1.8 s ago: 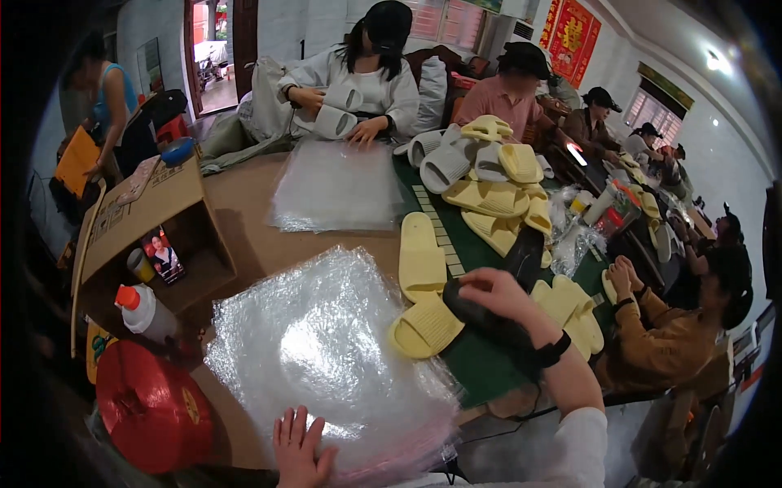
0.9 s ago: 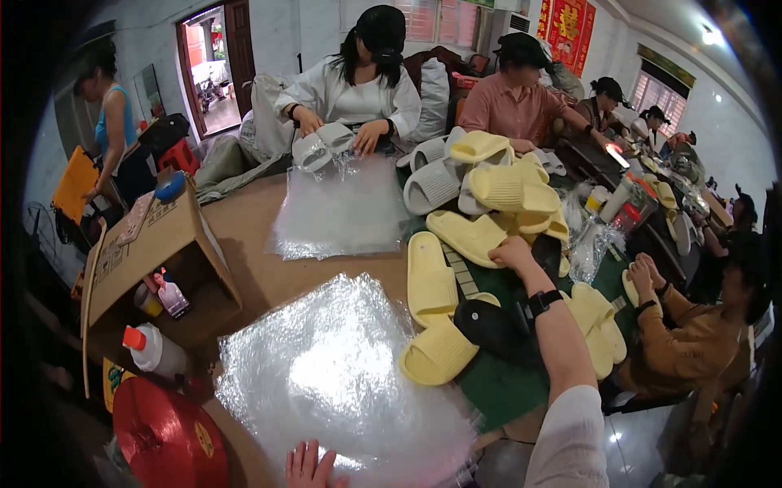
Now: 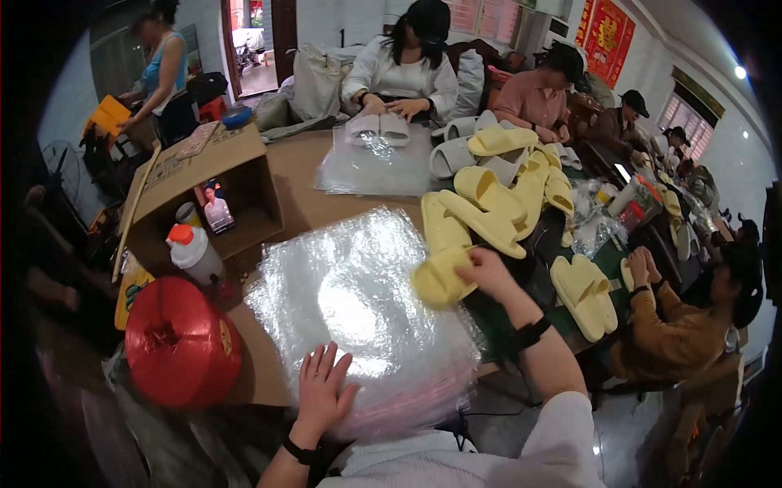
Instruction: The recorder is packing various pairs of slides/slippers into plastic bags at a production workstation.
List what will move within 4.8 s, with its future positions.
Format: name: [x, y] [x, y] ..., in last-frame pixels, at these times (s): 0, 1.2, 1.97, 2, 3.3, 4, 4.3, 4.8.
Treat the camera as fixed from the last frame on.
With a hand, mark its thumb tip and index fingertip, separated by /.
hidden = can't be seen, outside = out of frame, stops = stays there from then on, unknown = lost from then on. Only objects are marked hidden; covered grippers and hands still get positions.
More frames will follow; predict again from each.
yellow slipper: [447, 276] [381, 340] [378, 332] stops
yellow slipper: [442, 224] [442, 224] [442, 224] [442, 224] [442, 224] [442, 224] [442, 224] [381, 278]
right hand: [452, 267]/[455, 260] [372, 338]/[370, 321] [397, 320]/[401, 308] [397, 320]/[401, 309] [399, 318]/[401, 309] [400, 320]/[401, 311] [401, 320]/[403, 310] [379, 313]/[383, 297]

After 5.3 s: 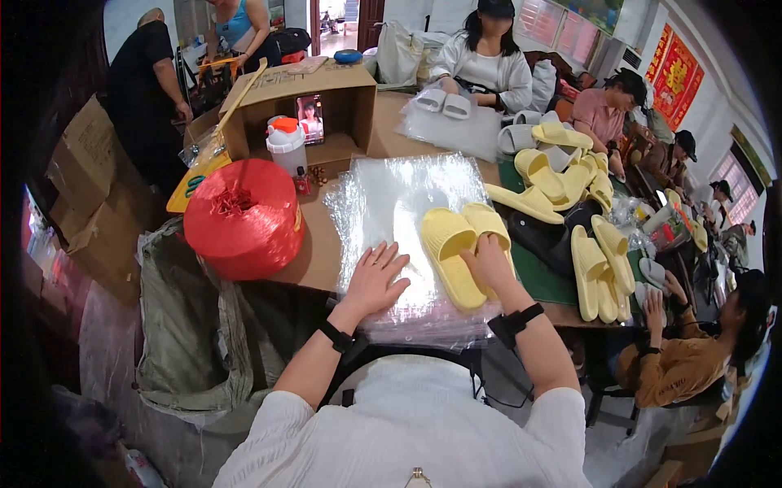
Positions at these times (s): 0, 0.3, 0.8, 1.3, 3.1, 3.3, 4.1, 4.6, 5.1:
yellow slipper: [452, 254] [454, 250] [519, 289] [519, 329] [499, 340] [546, 325] [470, 360] [448, 342] [398, 226]
yellow slipper: [489, 234] [489, 237] [544, 256] [539, 281] [542, 306] [585, 306] [496, 320] [485, 299] [444, 223]
clear plastic bag: [415, 242] [415, 242] [415, 242] [415, 242] [455, 229] [435, 249] [425, 243] stops
left hand: [406, 282]/[405, 258] [406, 291]/[405, 259] [404, 304]/[407, 278] [403, 322]/[416, 289] [421, 195]/[427, 182] [430, 285]/[442, 269] [420, 298]/[420, 287] [436, 300]/[444, 291] [413, 300]/[425, 294]
right hand: [465, 250]/[479, 239] [469, 243]/[479, 246] [537, 285]/[533, 283] [535, 325]/[534, 316] [527, 340]/[530, 335] [568, 333]/[570, 333] [491, 350]/[490, 342] [467, 323]/[477, 326] [416, 234]/[422, 230]

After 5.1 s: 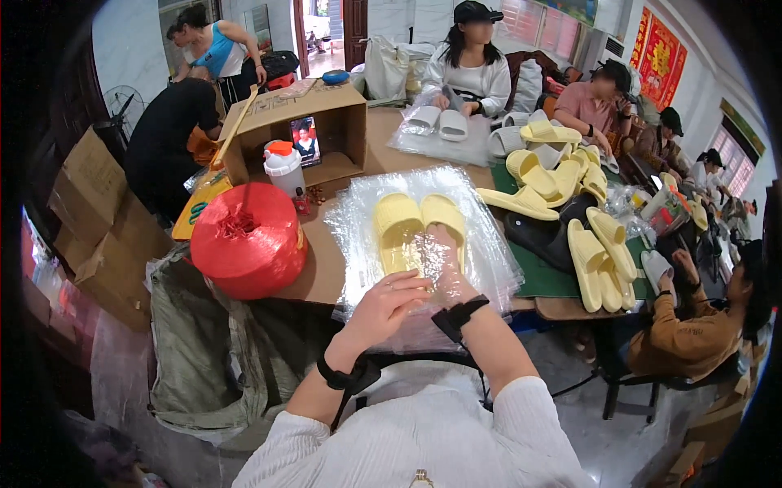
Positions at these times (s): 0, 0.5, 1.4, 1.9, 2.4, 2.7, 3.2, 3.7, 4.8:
yellow slipper: [400, 235] [399, 250] [399, 250] [403, 251] [407, 247] [407, 241] [378, 247] [144, 321] hidden
yellow slipper: [444, 229] [443, 250] [443, 250] [447, 250] [448, 247] [449, 245] [451, 238] [149, 287] hidden
clear plastic bag: [423, 246] [423, 256] [425, 255] [426, 253] [427, 249] [426, 246] [413, 247] [143, 307] hidden
left hand: [418, 305]/[428, 297] [356, 313]/[366, 282] [370, 283]/[366, 297] [382, 280]/[373, 281] [411, 275]/[404, 273] [400, 282]/[407, 273] [395, 305]/[396, 284] [179, 337]/[169, 337] [370, 281]/[364, 253]
right hand: [418, 242]/[423, 238] [497, 313]/[495, 309] [483, 283]/[490, 285] [443, 286]/[454, 278] [446, 285]/[459, 272] [451, 286]/[488, 252] [427, 287]/[449, 268] [458, 280]/[462, 276] [442, 289]/[447, 284]

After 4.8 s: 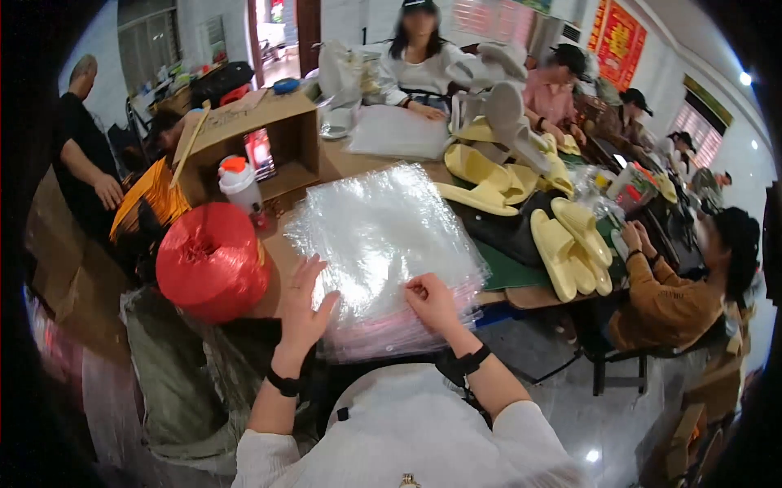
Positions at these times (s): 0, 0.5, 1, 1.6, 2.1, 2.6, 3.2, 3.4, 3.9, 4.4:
light gray slipper: hidden [527, 187] [516, 183] [397, 290] [397, 290] [397, 290] [376, 271] [382, 262] [456, 266] [512, 308]
light gray slipper: hidden [494, 169] [494, 169] [440, 160] [428, 226] [454, 238] [443, 241] [442, 238] [485, 238] [529, 288]
left hand: [334, 293]/[325, 265] [372, 299]/[365, 275] [371, 301]/[363, 277] [374, 299]/[366, 274] [373, 298]/[366, 275] [375, 298]/[367, 273] [375, 298]/[366, 275] [374, 299]/[365, 274] [384, 315]/[372, 273] [389, 312]/[395, 295]
right hand: [409, 291]/[413, 286] [480, 245]/[485, 238] [512, 197]/[521, 175] [462, 148]/[465, 164] [438, 260]/[436, 235] [451, 265]/[453, 252] [422, 260]/[433, 245] [414, 249]/[427, 241] [480, 252]/[484, 263] [524, 305]/[517, 297]

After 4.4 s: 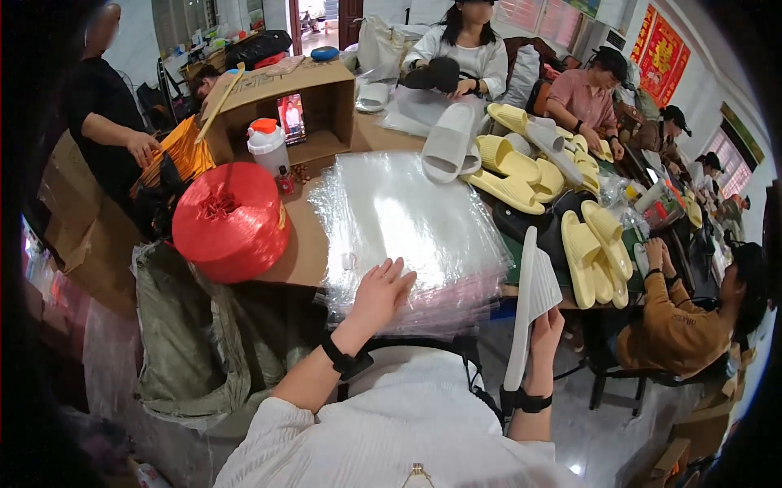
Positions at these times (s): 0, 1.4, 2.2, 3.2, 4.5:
light gray slipper: [530, 303] [390, 239] [382, 241] [382, 241] [391, 237]
light gray slipper: [547, 287] [442, 233] [429, 250] [429, 250] [436, 237]
left hand: [404, 291]/[412, 275] [415, 304]/[431, 283] [331, 288]/[328, 262] [355, 301]/[360, 298] [385, 277]/[369, 257]
right hand: [540, 303]/[533, 294] [418, 253]/[426, 250] [486, 295]/[485, 280] [468, 292]/[469, 292] [441, 277]/[459, 261]

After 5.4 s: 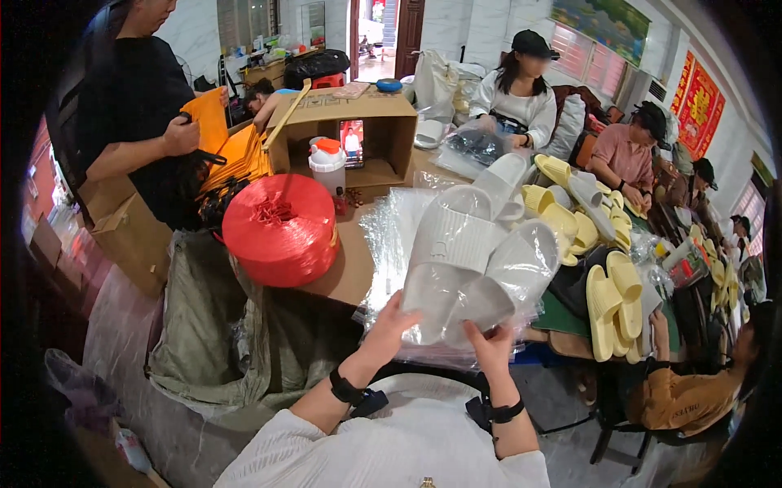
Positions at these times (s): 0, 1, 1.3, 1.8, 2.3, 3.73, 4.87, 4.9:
light gray slipper: [442, 262] [213, 305] [222, 309] [238, 317] stops
light gray slipper: [513, 274] [237, 310] hidden hidden hidden hidden hidden hidden
clear plastic bag: [470, 266] [225, 307] [231, 313] [241, 323] stops
light gray slipper: [501, 178] [501, 178] [501, 178] [501, 178] [491, 194] [471, 258] [445, 275] [442, 276]
light gray slipper: [516, 205] [516, 205] [516, 205] [516, 205] hidden [496, 216] [488, 260] [486, 261]
left hand: [419, 316]/[421, 296] [219, 313]/[206, 314] [237, 282]/[216, 269] [433, 305]/[435, 276] [436, 318]/[441, 293] [436, 316]/[440, 292] stops
right hand: [465, 322]/[480, 305] [491, 314]/[492, 312] [499, 318]/[500, 315] [504, 240]/[511, 230] [498, 205]/[506, 191] [498, 215]/[499, 221] [463, 265]/[473, 264] [459, 270]/[472, 267]

